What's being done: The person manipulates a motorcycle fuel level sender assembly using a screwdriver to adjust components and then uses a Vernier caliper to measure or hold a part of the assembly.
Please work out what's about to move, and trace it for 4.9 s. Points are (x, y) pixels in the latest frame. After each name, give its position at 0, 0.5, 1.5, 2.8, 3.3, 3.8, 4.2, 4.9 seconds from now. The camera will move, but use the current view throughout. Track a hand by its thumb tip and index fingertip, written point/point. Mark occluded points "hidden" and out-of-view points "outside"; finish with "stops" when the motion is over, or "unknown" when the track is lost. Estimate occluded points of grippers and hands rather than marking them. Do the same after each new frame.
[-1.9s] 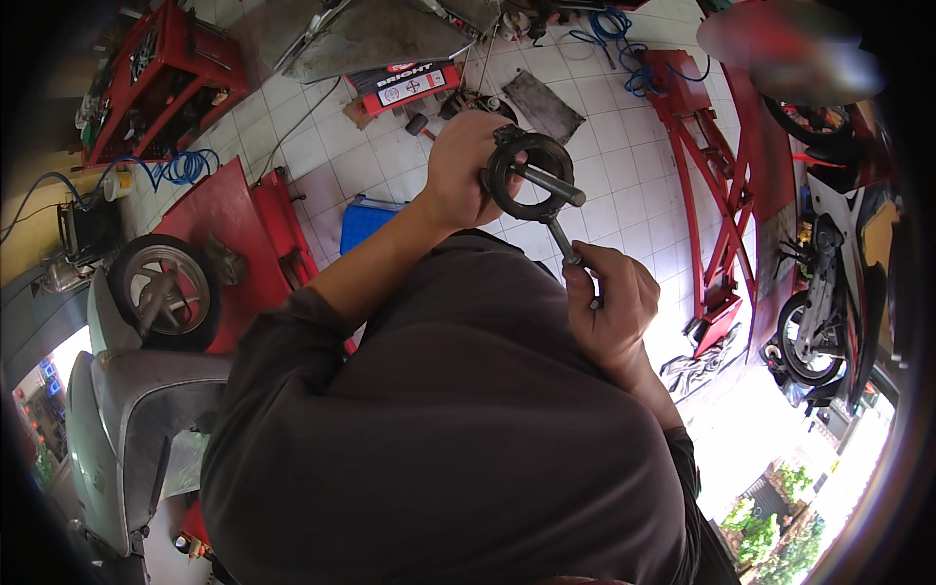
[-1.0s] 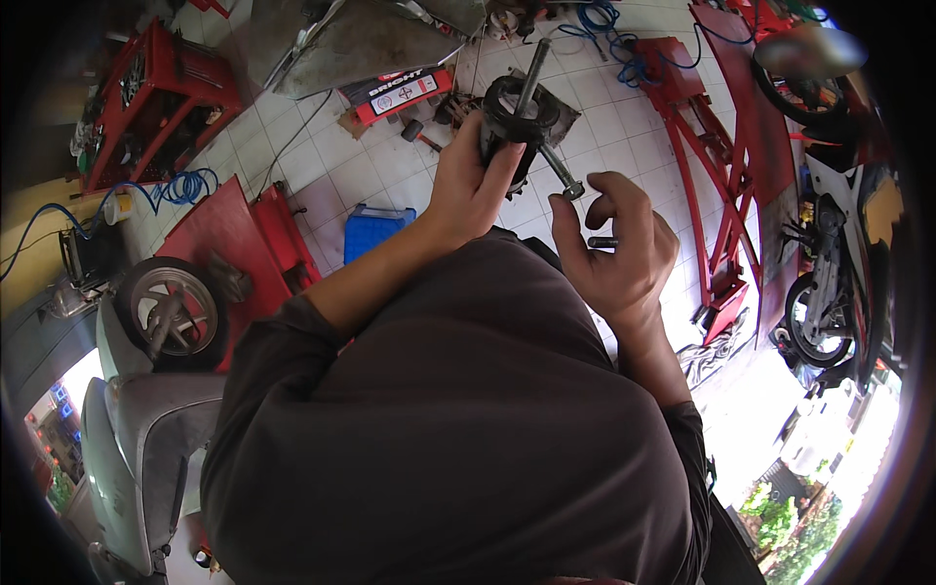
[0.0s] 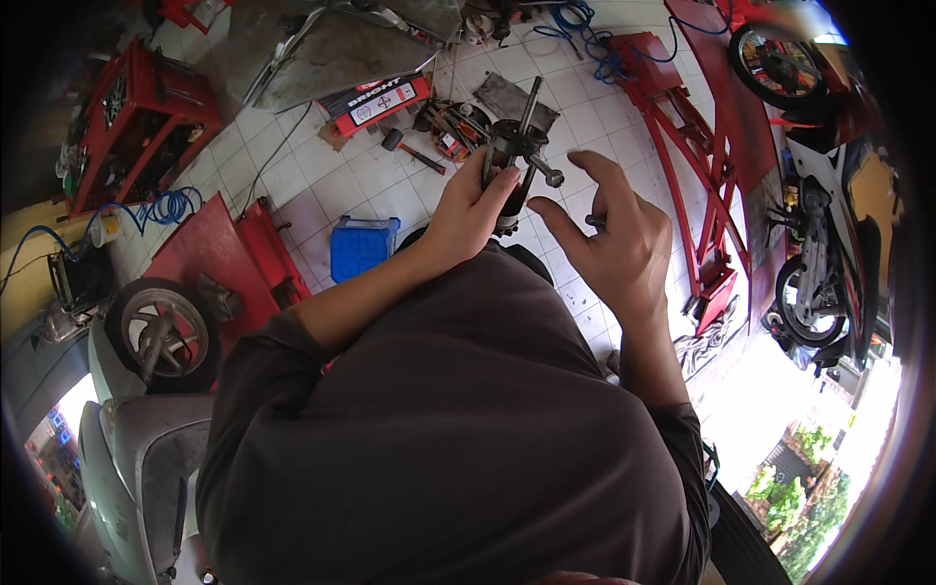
black metal puller with ring and centre rod: (512, 158) (501, 157) (460, 145) (489, 148) (480, 153) (481, 151) (488, 140) (494, 151)
steel hex bolt: (546, 171) (532, 173) (493, 160) (521, 159) (517, 169) (512, 173) (527, 187) (530, 210)
steel hex bolt: (595, 221) (581, 221) (593, 224) (574, 212) (563, 215) (563, 223) (563, 230) (566, 263)
left hand: (513, 169)/(513, 173) (500, 169)/(501, 172) (454, 162)/(457, 164) (487, 157)/(485, 161) (478, 161)/(476, 155) (477, 162)/(473, 159) (483, 161)/(474, 152) (473, 181)/(468, 158)
right hand: (552, 194)/(574, 176) (534, 196)/(571, 201) (541, 229)/(586, 220) (531, 181)/(543, 164) (514, 195)/(544, 185) (516, 200)/(539, 185) (524, 203)/(550, 189) (534, 232)/(555, 219)

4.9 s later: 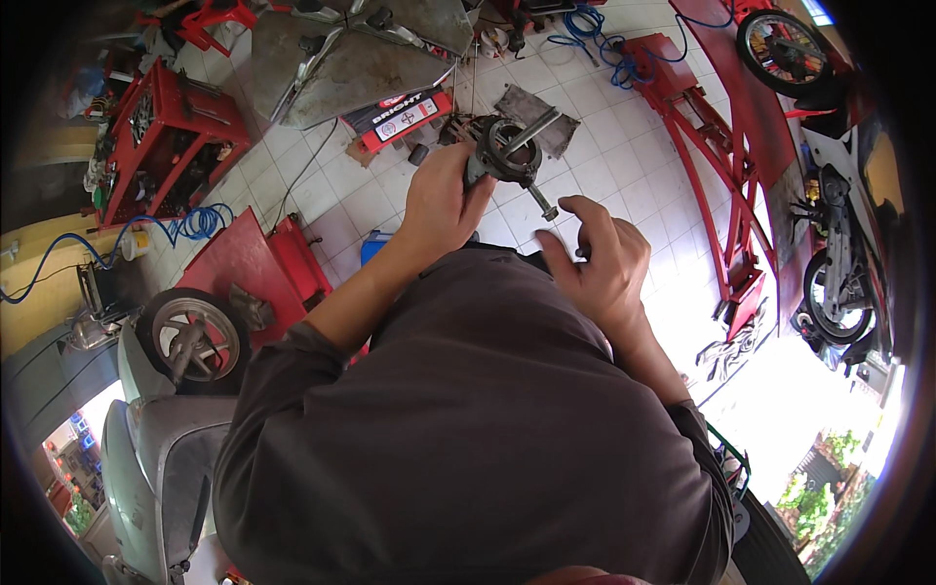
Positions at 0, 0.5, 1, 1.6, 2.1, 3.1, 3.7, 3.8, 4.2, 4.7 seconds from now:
black metal puller with ring and centre rod: (507, 152) (514, 157) (518, 167) (515, 167) (509, 154) (502, 160) (498, 176) (497, 181) (497, 207) (496, 215)
steel hex bolt: (543, 203) (552, 211) (551, 220) (548, 217) (540, 202) (532, 204) (527, 228) (525, 233) (524, 262) (522, 272)
steel hex bolt: (581, 253) (584, 265) (586, 265) (581, 255) (576, 247) (574, 234) (563, 272) (560, 276) (556, 300) hidden
left hand: (489, 182)/(484, 161) (495, 187)/(492, 163) (497, 196)/(496, 172) (496, 195)/(494, 170) (488, 183)/(483, 157) (481, 177)/(478, 157) (486, 193)/(479, 171) (487, 196)/(481, 175) (491, 212)/(485, 193) (491, 213)/(486, 197)
right hand: (548, 225)/(566, 210) (548, 233)/(571, 221) (548, 238)/(572, 229) (548, 232)/(568, 226) (532, 218)/(556, 210) (530, 215)/(544, 203) (519, 247)/(539, 226) (517, 255)/(537, 232) (508, 278)/(535, 254) (512, 288)/(539, 268)

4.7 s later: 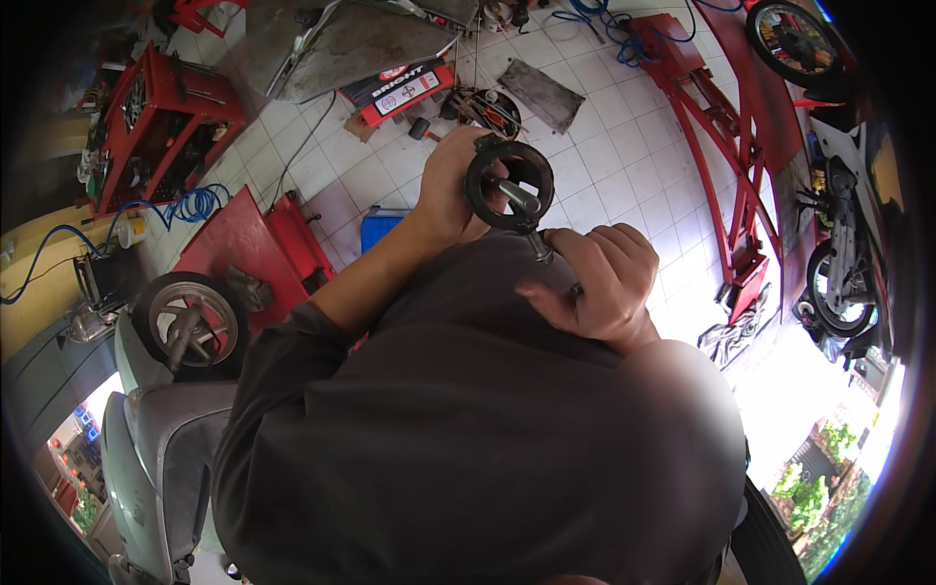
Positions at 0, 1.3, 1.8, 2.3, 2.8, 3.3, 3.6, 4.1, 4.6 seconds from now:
black metal puller with ring and centre rod: (509, 186) (530, 184) (620, 236) (673, 297) (669, 317) (667, 308) (648, 305) (641, 299) (628, 312)
steel hex bolt: (540, 247) (564, 232) (640, 280) (707, 353) (682, 339) (701, 368) (687, 368) (678, 353) (676, 360)
steel hex bolt: hidden hidden hidden hidden hidden (708, 388) (703, 385) (691, 374) (689, 379)
left hand: (504, 183)/(498, 167) (525, 193)/(516, 173) (610, 242)/(613, 232) (660, 301)/(671, 296) (658, 319)/(670, 318) (649, 322)/(660, 317) (630, 326)/(635, 320) (622, 325)/(623, 315) (614, 327)/(623, 320)
right hand: (527, 264)/(559, 243) (541, 250)/(579, 233) (654, 312)/(680, 308) (693, 360)/(713, 349) (695, 378)/(714, 369) (691, 373)/(708, 372) (678, 380)/(694, 371) (670, 359)/(687, 357) (667, 369)/(679, 364)

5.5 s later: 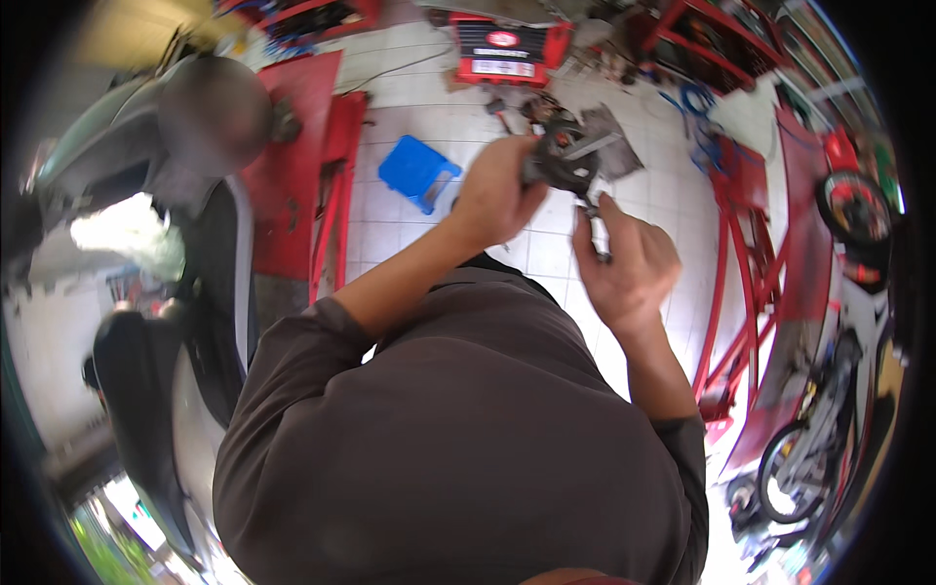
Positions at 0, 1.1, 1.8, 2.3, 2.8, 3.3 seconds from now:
black metal puller with ring and centre rod: (562, 158) (564, 223) (581, 240) (587, 248) (599, 245) (566, 190)
steel hex bolt: (589, 206) (552, 173) (565, 190) (580, 198) (568, 189) (520, 140)
steel hex bolt: (603, 256) (655, 233) (648, 249) (667, 272) (646, 322) (619, 245)
left hand: (543, 187)/(539, 150) (550, 216)/(580, 225) (579, 245)/(611, 235) (604, 259)/(620, 247) (614, 273)/(634, 228) (576, 181)/(596, 160)
right hand: (583, 217)/(599, 203) (643, 240)/(636, 210) (649, 262)/(651, 243) (667, 284)/(681, 276) (625, 334)/(670, 345) (629, 246)/(628, 259)

